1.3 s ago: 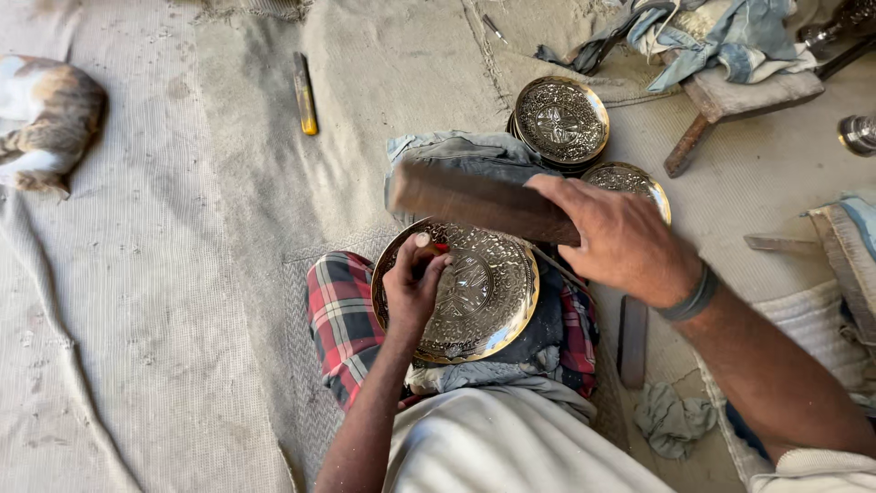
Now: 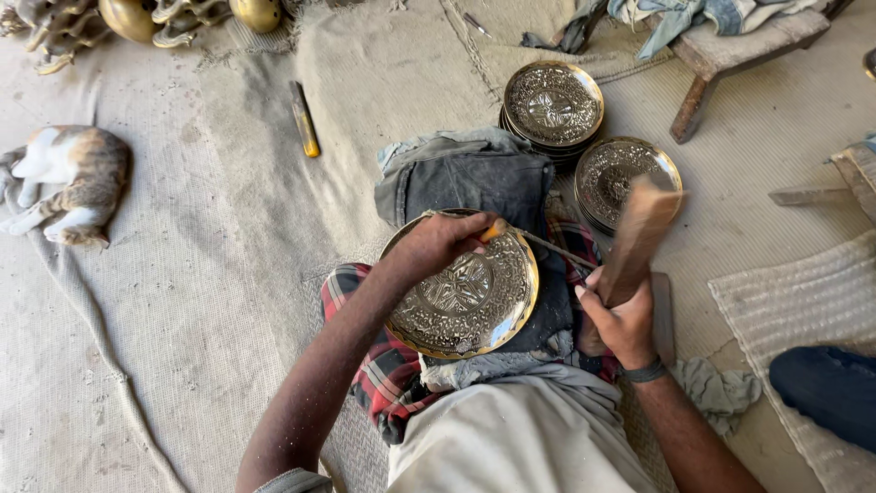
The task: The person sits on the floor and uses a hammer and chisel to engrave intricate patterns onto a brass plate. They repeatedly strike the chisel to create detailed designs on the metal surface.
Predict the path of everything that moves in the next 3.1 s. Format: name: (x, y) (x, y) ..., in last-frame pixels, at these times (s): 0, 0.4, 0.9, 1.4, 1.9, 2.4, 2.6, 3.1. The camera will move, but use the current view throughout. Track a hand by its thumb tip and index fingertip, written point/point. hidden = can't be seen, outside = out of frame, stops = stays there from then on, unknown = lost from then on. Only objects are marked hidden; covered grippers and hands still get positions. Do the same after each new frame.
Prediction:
wooden mallet stick: (631, 249) (595, 256) (562, 266) (591, 255) (582, 252) (556, 256) (543, 257) (541, 213)
small chisel with yellow and red handle: (486, 234) (494, 240) (489, 242) (485, 242) (478, 242) (469, 246) (460, 240) (371, 226)
left hand: (486, 249)/(493, 222) (484, 250)/(505, 227) (485, 252)/(506, 226) (478, 254)/(494, 229) (475, 261)/(484, 231) (468, 264)/(480, 233) (460, 252)/(468, 231) (397, 228)/(369, 206)
right hand: (583, 284)/(606, 263) (572, 301)/(590, 270) (582, 315)/(594, 275) (578, 306)/(594, 270) (581, 297)/(598, 256) (577, 296)/(591, 253) (558, 302)/(572, 258) (542, 271)/(560, 213)

